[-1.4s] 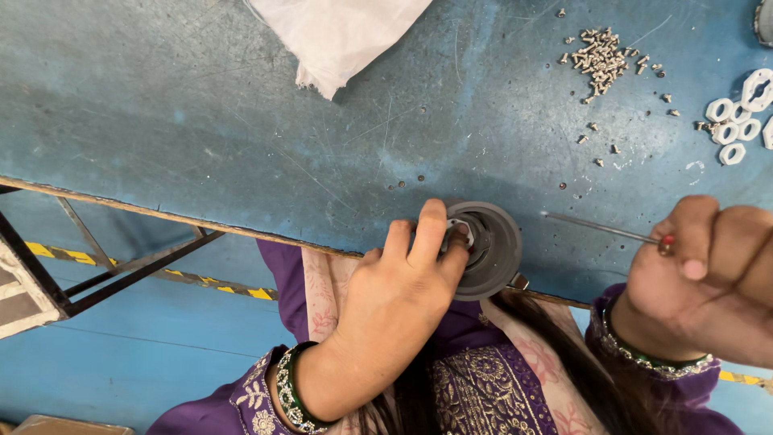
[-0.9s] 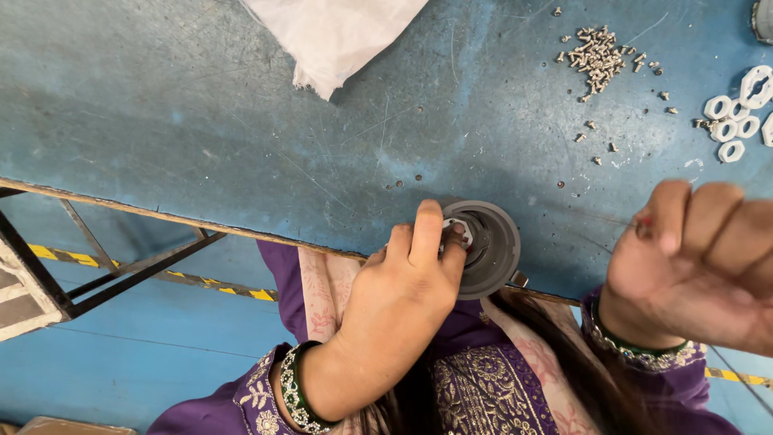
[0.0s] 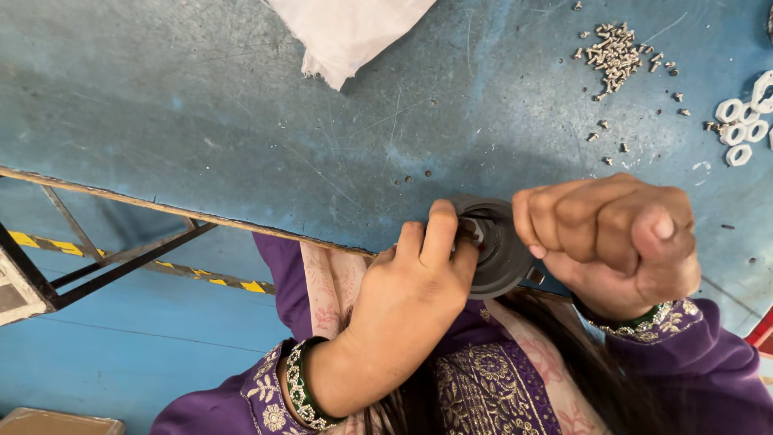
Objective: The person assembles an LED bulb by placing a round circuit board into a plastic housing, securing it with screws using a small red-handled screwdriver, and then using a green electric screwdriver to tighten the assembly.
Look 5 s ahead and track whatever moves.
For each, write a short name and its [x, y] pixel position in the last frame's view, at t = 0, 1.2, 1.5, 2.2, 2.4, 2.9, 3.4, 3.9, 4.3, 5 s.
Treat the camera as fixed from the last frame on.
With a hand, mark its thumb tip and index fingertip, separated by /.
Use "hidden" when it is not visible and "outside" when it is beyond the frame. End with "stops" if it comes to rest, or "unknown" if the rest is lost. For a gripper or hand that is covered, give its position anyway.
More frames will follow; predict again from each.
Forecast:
gray round plastic bulb housing: [487, 248] [473, 244] [473, 245] [477, 245] [478, 245] [468, 234] [463, 228] [466, 228] [473, 234] [482, 237]
small red-handled screwdriver: [507, 228] [587, 196] [593, 189] stops
left hand: [447, 266]/[450, 245] [434, 262]/[461, 227] [434, 263]/[464, 227] [437, 265]/[468, 228] [439, 263]/[469, 227] [432, 257]/[465, 221] [435, 261]/[465, 218] [436, 265]/[463, 222] [437, 259]/[465, 226] [444, 255]/[462, 231]
right hand: [632, 226]/[626, 266] [626, 219]/[626, 213] [676, 167]/[684, 161] [674, 83]/[681, 74] [699, 87]/[706, 79] outside outside outside outside outside

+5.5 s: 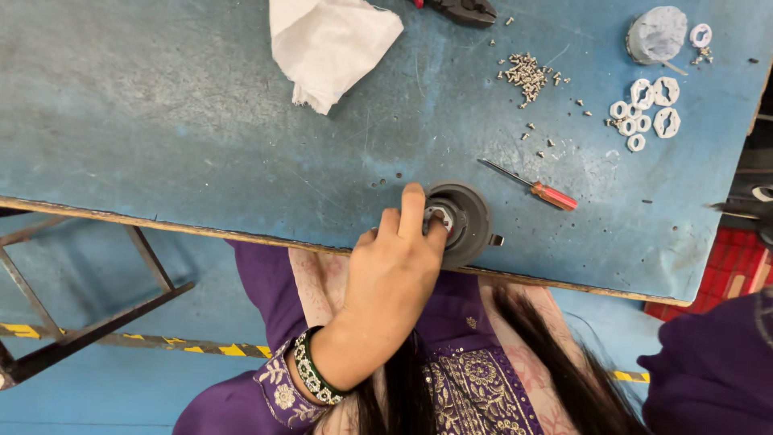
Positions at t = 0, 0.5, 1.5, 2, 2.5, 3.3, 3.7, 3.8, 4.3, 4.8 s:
green electric screwdriver: [755, 213] [586, 240] [534, 193] [532, 194] [522, 193] [642, 240] [677, 231] [667, 237] [575, 216] [564, 215]
small silver screw: [708, 205] [447, 212] hidden hidden hidden hidden hidden hidden hidden hidden
left hand: [424, 242]/[424, 231] [428, 246]/[422, 235] [429, 244]/[421, 230] [428, 243]/[420, 231] [430, 240]/[422, 233] [450, 260]/[446, 169] [451, 259]/[453, 171] [450, 260]/[453, 172] [452, 260]/[445, 176] [453, 263]/[447, 175]
right hand: [741, 284]/[704, 257] [716, 297]/[674, 263] [593, 181]/[578, 179] [614, 182]/[563, 177] [583, 193]/[537, 187] outside/[760, 254] [757, 275]/[738, 266] [747, 269]/[728, 263] [655, 268]/[614, 233] [672, 229]/[621, 221]

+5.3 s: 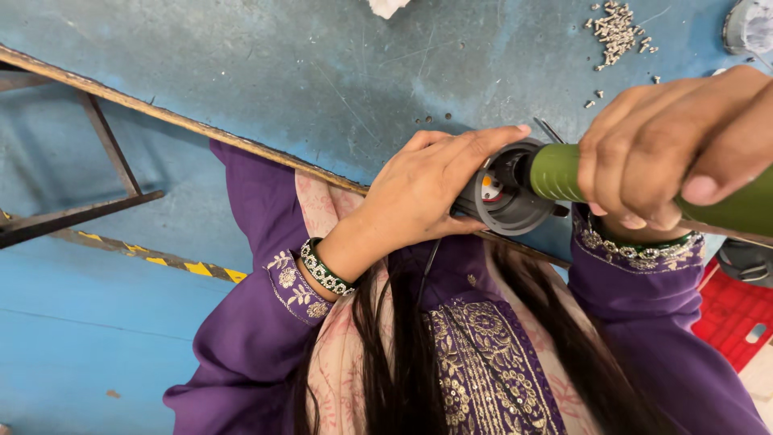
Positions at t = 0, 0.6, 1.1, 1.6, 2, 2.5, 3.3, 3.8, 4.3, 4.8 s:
small red-handled screwdriver: [553, 135] [553, 135] [553, 135] [553, 135] [553, 135] [599, 164] [607, 221] [568, 203] [572, 191] [572, 185]
green electric screwdriver: [640, 181] [661, 212] [662, 219] outside hidden hidden hidden outside stops
left hand: [482, 230]/[522, 128] [487, 228]/[521, 124] [485, 227]/[521, 122] [491, 223]/[515, 121] [492, 223]/[518, 128] [492, 224]/[516, 129] [485, 223]/[511, 132] [480, 225]/[507, 132] stops
right hand: [734, 198]/[708, 194] [771, 272]/outside [771, 283]/[762, 289] outside [604, 172]/[626, 162] [616, 185]/[641, 188] [613, 236]/[691, 244] [568, 218]/[625, 220] [570, 202]/[622, 201] [575, 196]/[622, 186]

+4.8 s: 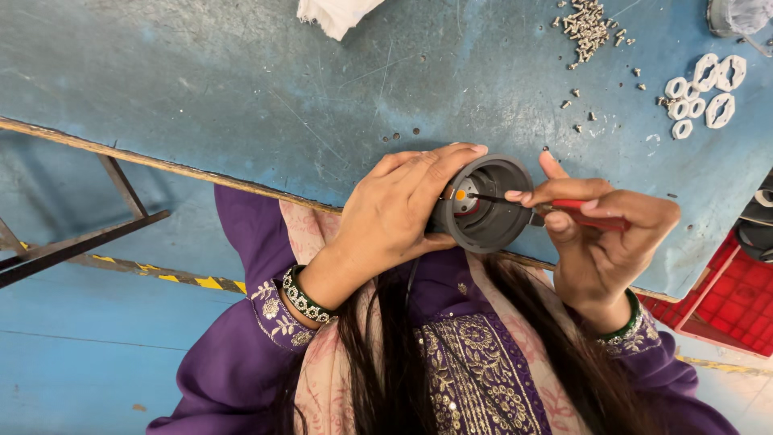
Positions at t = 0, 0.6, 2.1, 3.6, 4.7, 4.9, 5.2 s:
small red-handled screwdriver: [546, 205] [542, 197] [536, 198] [541, 228] [539, 219] stops
left hand: [463, 238]/[477, 147] [463, 236]/[474, 147] [458, 239]/[473, 147] [457, 241]/[473, 148] [452, 242]/[471, 150] [455, 242]/[471, 148] [457, 254]/[456, 184]
right hand: [554, 213]/[603, 202] [544, 197]/[594, 181] [538, 195]/[589, 186] [546, 228]/[596, 227] [541, 225]/[593, 216] [538, 224]/[592, 214] [532, 222]/[582, 214]

